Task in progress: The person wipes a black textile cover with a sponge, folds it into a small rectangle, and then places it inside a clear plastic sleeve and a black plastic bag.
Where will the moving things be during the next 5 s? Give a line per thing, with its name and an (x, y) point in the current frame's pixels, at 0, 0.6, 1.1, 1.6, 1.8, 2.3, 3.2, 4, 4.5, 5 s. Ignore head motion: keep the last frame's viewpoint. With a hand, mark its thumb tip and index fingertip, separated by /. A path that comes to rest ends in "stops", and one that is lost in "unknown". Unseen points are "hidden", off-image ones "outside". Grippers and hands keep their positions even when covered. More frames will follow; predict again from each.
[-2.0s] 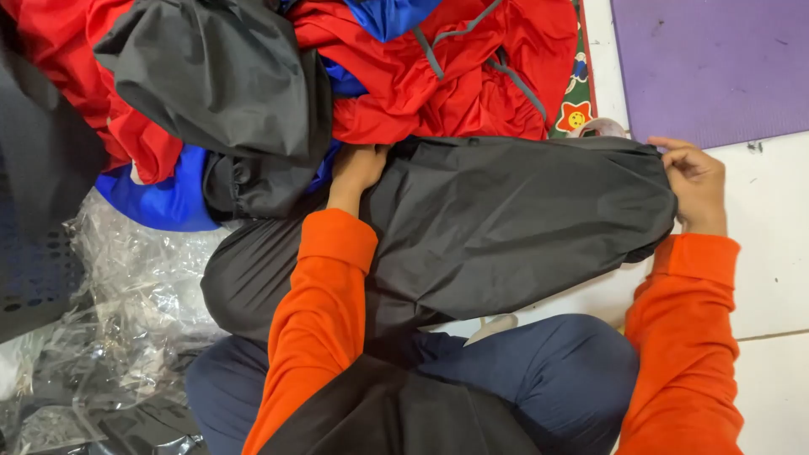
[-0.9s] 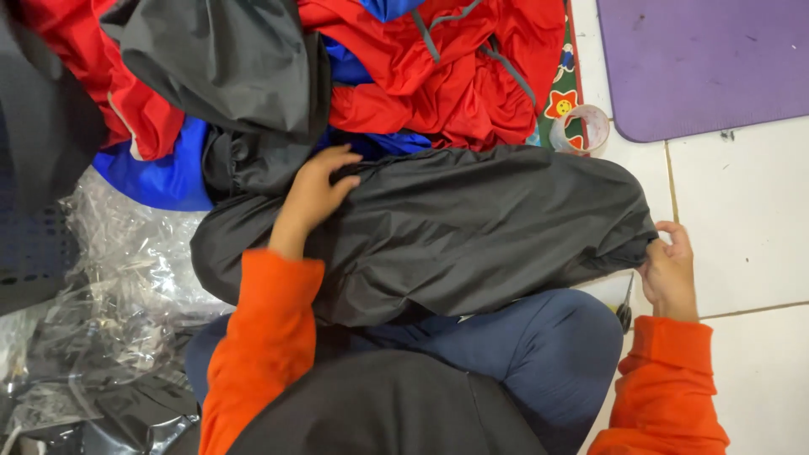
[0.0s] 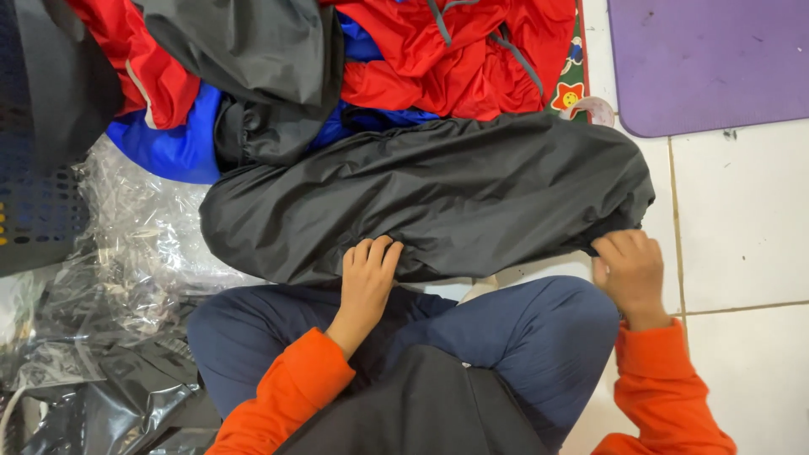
black fabric seat cover: (432, 198) (432, 207) (442, 204) (417, 206) (426, 195) (367, 203) (388, 202) (399, 192) (401, 207) (397, 199)
yellow sponge: hidden hidden hidden (672, 237) (325, 210) (485, 130) (275, 208) (414, 203) (448, 229) (672, 182)
left hand: (389, 269)/(398, 241) (424, 298)/(426, 304) (289, 208)/(259, 186) (222, 205)/(200, 204) (226, 196)/(203, 201) (203, 190)/(180, 181) (250, 195)/(244, 197) (333, 207)/(321, 205) (308, 189)/(299, 193) (424, 272)/(412, 226)
right hand: (605, 255)/(597, 247) (583, 276)/(610, 274) (594, 303)/(618, 300) (660, 242)/(670, 247) (333, 222)/(339, 202) (482, 130)/(498, 125) (279, 217)/(275, 197) (417, 213)/(426, 193) (433, 245)/(466, 227) (650, 181)/(688, 186)

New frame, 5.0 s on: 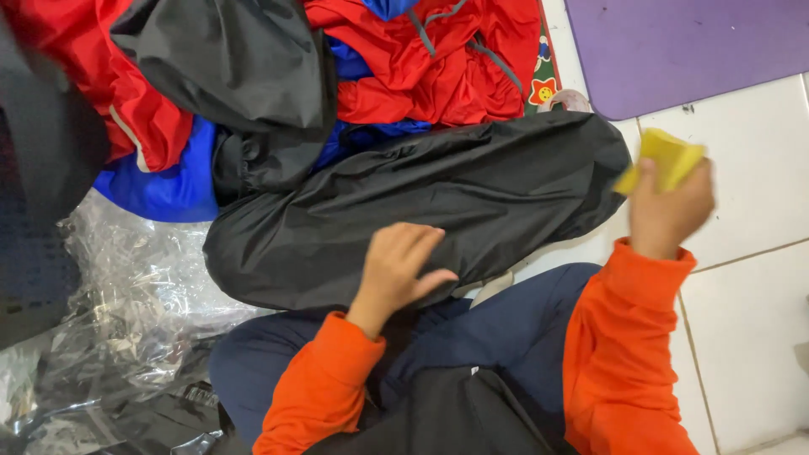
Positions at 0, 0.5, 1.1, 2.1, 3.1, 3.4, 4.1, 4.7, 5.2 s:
black fabric seat cover: (423, 205) (420, 206) (419, 205) (426, 192) (418, 203) (428, 184) (447, 200) (436, 203) (421, 216)
yellow sponge: (660, 162) (652, 152) (621, 132) (460, 231) (630, 104) (403, 224) (357, 217) (322, 239) (432, 129)
left hand: (458, 273)/(442, 230) (460, 284)/(460, 288) (400, 208)/(387, 181) (425, 230)/(438, 210) (477, 274)/(461, 268) (367, 202)/(352, 185) (255, 218)/(228, 208) (267, 222)/(257, 218) (224, 223)/(211, 221)
right hand: (640, 163)/(675, 164) (647, 151)/(665, 151) (612, 131)/(639, 124) (458, 243)/(469, 218) (622, 105)/(649, 103) (400, 230)/(412, 212) (355, 226)/(367, 210) (326, 249)/(336, 225) (434, 130)/(445, 122)

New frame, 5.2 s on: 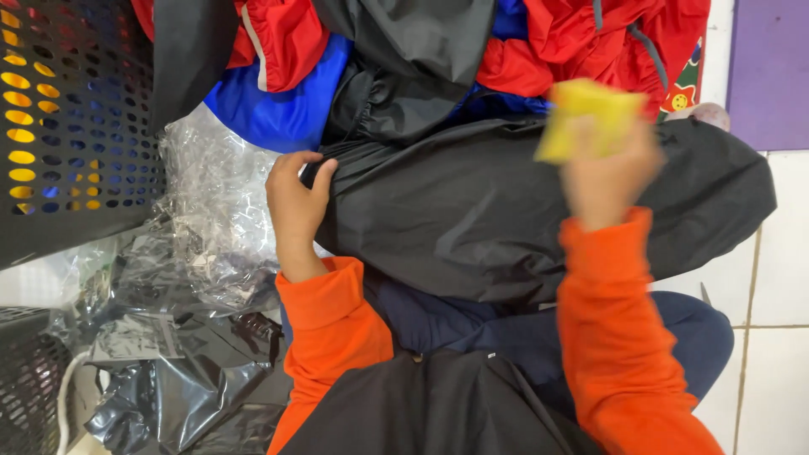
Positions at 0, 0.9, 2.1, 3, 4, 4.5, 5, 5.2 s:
black fabric seat cover: (533, 209) (542, 214) (530, 199) (517, 196) (541, 195) (532, 202) (514, 191) (510, 183)
yellow sponge: (588, 120) (411, 248) (582, 233) (758, 142) (501, 181) (483, 179) (600, 97) (366, 213)
left hand: (331, 166)/(318, 160) (388, 206)/(360, 160) (471, 261)/(473, 253) (477, 269)/(476, 260) (478, 253)/(480, 253) (427, 198)/(428, 186) (293, 155)/(295, 152) (286, 156)/(291, 159)
right hand: (591, 122)/(608, 116) (411, 258)/(428, 239) (572, 251)/(592, 228) (752, 142)/(796, 133) (503, 185)/(517, 168) (477, 182)/(501, 168) (601, 98)/(623, 77) (371, 224)/(377, 200)

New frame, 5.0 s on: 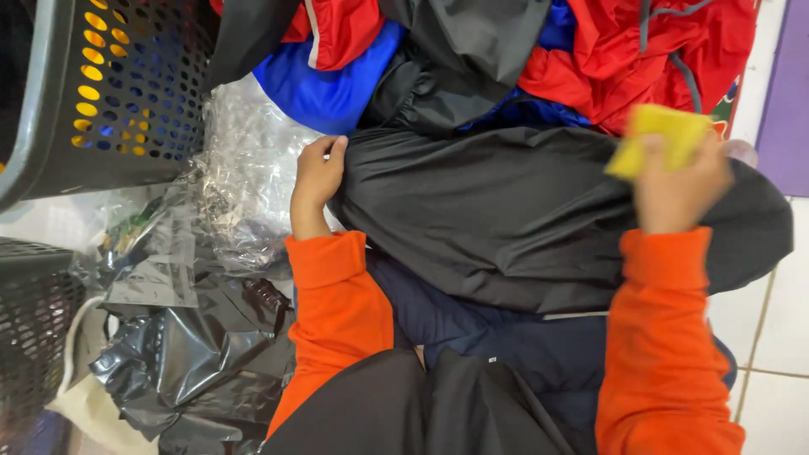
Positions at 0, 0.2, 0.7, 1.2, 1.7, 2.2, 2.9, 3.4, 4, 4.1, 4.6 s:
black fabric seat cover: (550, 217) (548, 209) (536, 200) (540, 200) (538, 197) (547, 207) (554, 206) (541, 219) (542, 220) (541, 219) (545, 214)
yellow sponge: (657, 142) (401, 209) (313, 166) (329, 147) (415, 180) (482, 264) (546, 250) (741, 206) (690, 201) (721, 199) (544, 219)
left hand: (343, 143)/(343, 141) (335, 143)/(337, 148) (321, 157)/(321, 176) (315, 159)/(322, 170) (330, 128)/(329, 138) (353, 138)/(346, 142) (327, 126)/(336, 145) (332, 136)/(352, 157) (328, 131)/(318, 147) (318, 124)/(315, 144) (313, 134)/(312, 166)
right hand: (658, 142)/(685, 126) (411, 223)/(421, 200) (345, 184)/(355, 157) (350, 148)/(360, 133) (426, 180)/(447, 164) (488, 271)/(502, 250) (542, 250)/(556, 229) (736, 199)/(757, 208) (682, 187)/(707, 192) (714, 185)/(740, 195) (539, 209)/(558, 201)

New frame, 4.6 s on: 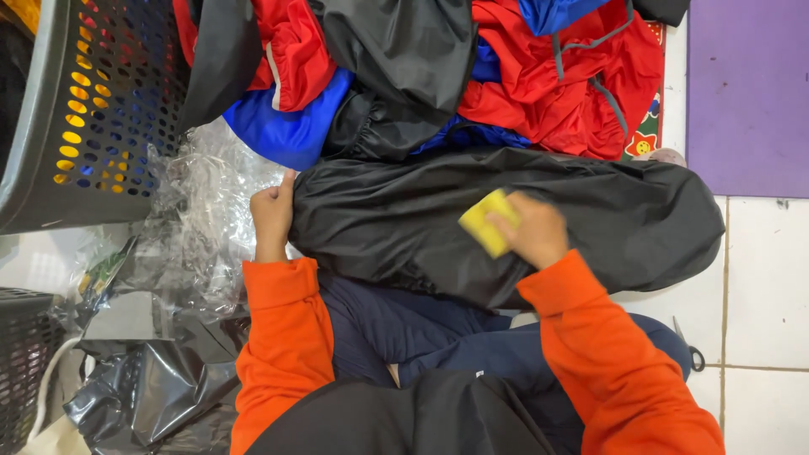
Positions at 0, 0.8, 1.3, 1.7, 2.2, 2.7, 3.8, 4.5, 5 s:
black fabric seat cover: (506, 225) (499, 228) (503, 223) (506, 225) (491, 219) (497, 203) (489, 194) (616, 217) (560, 216)
yellow sponge: (490, 221) (507, 202) (691, 249) (655, 307) (644, 313) stops
left hand: (289, 177)/(291, 206) (308, 196)/(290, 215) (311, 198)/(290, 219) (305, 212)/(316, 202) (311, 217)/(307, 178) (323, 194)/(317, 185) (307, 241)/(250, 191) (505, 254)/(481, 223) (422, 185)/(352, 176)
right hand: (493, 218)/(510, 209) (510, 197)/(532, 197) (702, 243)/(722, 255) (675, 312)/(684, 315) (520, 238)/(550, 201) (603, 188)/(598, 195) (615, 231)/(624, 185) (774, 254)/(781, 255) (742, 228)/(776, 208)

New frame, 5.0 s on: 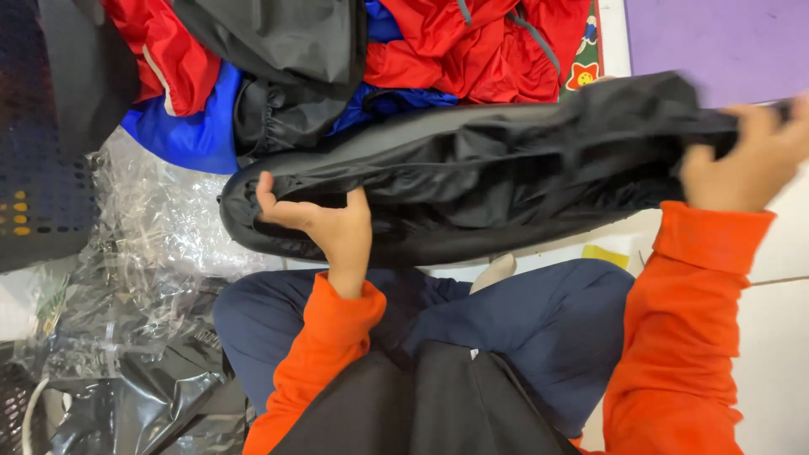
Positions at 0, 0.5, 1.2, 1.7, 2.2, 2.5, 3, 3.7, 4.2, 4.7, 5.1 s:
black fabric seat cover: (506, 171) (451, 150) (421, 143) (414, 140) (417, 151) (423, 155) (421, 155) (419, 160) (426, 159) (418, 179) (418, 189)
left hand: (353, 169)/(270, 178) (277, 192)/(181, 240) (430, 196)/(424, 182) (425, 213)/(414, 207) (447, 205)/(426, 172) (422, 194)/(398, 174) (448, 202)/(440, 199) (415, 209)/(400, 185) (314, 232)/(291, 220) (254, 298)/(265, 289) (447, 190)/(448, 149)
right hand: (704, 141)/(734, 113) (469, 196)/(483, 163) (491, 147)/(489, 138) (509, 151)/(502, 144) (473, 220)/(467, 207) (473, 199)/(480, 198) (510, 195)/(516, 183) (480, 214)/(489, 194) (523, 179)/(522, 136) (511, 204)/(501, 173) (448, 171)/(453, 127)

